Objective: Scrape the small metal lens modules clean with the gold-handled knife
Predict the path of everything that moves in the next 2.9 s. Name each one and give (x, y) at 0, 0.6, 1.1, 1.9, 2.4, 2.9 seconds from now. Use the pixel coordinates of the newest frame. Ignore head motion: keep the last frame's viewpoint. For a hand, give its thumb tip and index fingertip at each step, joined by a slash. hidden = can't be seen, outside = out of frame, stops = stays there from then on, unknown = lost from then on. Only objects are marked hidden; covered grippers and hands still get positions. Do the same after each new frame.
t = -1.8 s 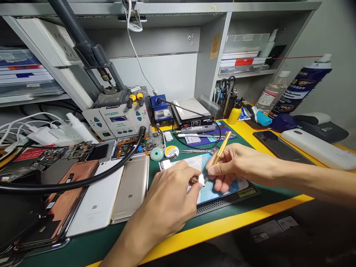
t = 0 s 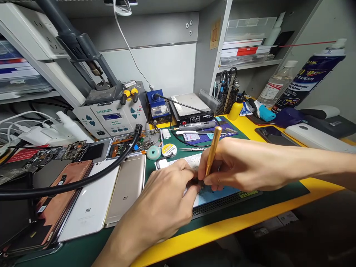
gold-handled knife: (211, 154) (201, 152) (230, 142) (233, 142) (236, 141) (236, 142)
left hand: (195, 183)/(202, 190) (195, 184)/(202, 191) (198, 184)/(204, 185) (197, 198)/(207, 191) (208, 205)/(215, 193) (211, 203)/(219, 203)
right hand: (211, 183)/(206, 184) (210, 181)/(207, 187) (217, 178)/(215, 176) (219, 154)/(219, 161) (223, 159)/(223, 162) (224, 158)/(224, 162)

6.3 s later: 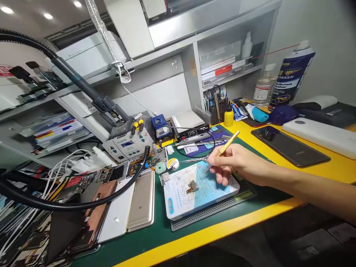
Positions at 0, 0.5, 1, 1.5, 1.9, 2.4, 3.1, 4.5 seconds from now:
gold-handled knife: (224, 148) (229, 119) (236, 117) (233, 119) stops
right hand: (206, 163)/(212, 166) (207, 130)/(212, 139) (214, 125)/(216, 130) (215, 127)/(217, 135) (214, 126)/(219, 137) (215, 126)/(219, 139) (215, 127)/(217, 137) (215, 129)/(215, 136)

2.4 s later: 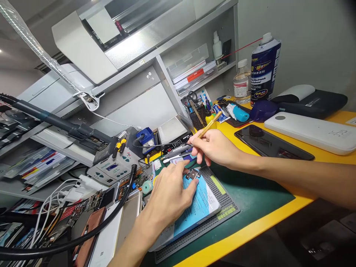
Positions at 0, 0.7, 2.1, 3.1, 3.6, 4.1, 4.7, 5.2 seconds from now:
gold-handled knife: (205, 130) (206, 129) (206, 130) (207, 129) (207, 129) (206, 129) (201, 134) (200, 141)
left hand: (194, 179)/(191, 162) (189, 179)/(188, 164) (145, 206)/(154, 186) (148, 206)/(152, 183) (150, 204)/(150, 188) (153, 203)/(151, 193) (153, 200)/(154, 189) (159, 224)/(162, 210)
right hand: (189, 139)/(194, 152) (189, 139)/(192, 150) (190, 141)/(192, 149) (190, 142)/(193, 150) (190, 142)/(192, 149) (190, 142)/(191, 149) (185, 147)/(191, 155) (182, 152)/(188, 159)

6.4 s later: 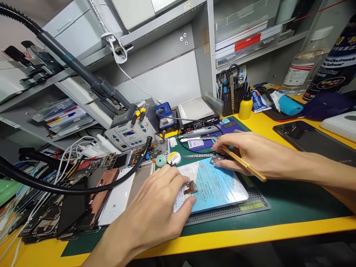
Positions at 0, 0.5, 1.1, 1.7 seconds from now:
gold-handled knife: (240, 160) (259, 149) (263, 127) (253, 131)
metal lens module with orange flex cable: (191, 187) (192, 190) (178, 182) (201, 179)
left hand: (191, 196)/(194, 188) (189, 191)/(189, 192) (175, 188)/(179, 184) (191, 183)/(194, 182)
right hand: (217, 163)/(217, 155) (218, 142)/(218, 142) (219, 140)/(214, 140) (217, 146)/(210, 150)

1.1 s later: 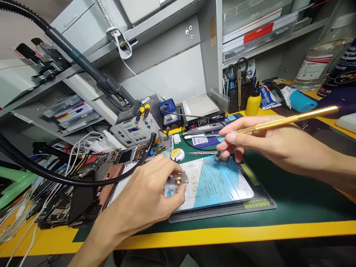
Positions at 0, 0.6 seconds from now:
gold-handled knife: (273, 124) (261, 128)
metal lens module with orange flex cable: (182, 178) (204, 176)
left hand: (179, 184)/(182, 180) (195, 179)/(198, 178)
right hand: (225, 137)/(219, 137) (222, 143)/(215, 147)

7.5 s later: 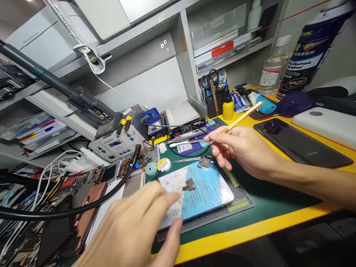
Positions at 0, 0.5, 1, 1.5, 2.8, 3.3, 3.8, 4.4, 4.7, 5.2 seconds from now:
gold-handled knife: (235, 123) (231, 133) (225, 146) (219, 153) (205, 157) (200, 158) (198, 157) (194, 157) (191, 157) (190, 159)
left hand: (173, 212)/(183, 193) (193, 191)/(193, 183) (187, 187)/(189, 187) (186, 193)/(192, 186) (187, 189)/(195, 188) (185, 188)/(185, 196) (184, 189)/(189, 192) (185, 189)/(185, 197) (185, 189)/(189, 197) (184, 190)/(186, 195)
right hand: (207, 137)/(209, 145) (204, 145)/(207, 159) (200, 157)/(200, 171) (194, 171)/(207, 184) (188, 183)/(198, 184) (185, 182)/(196, 180) (183, 180)/(197, 183) (182, 180)/(192, 183) (179, 181)/(191, 183) (179, 182)/(189, 181)

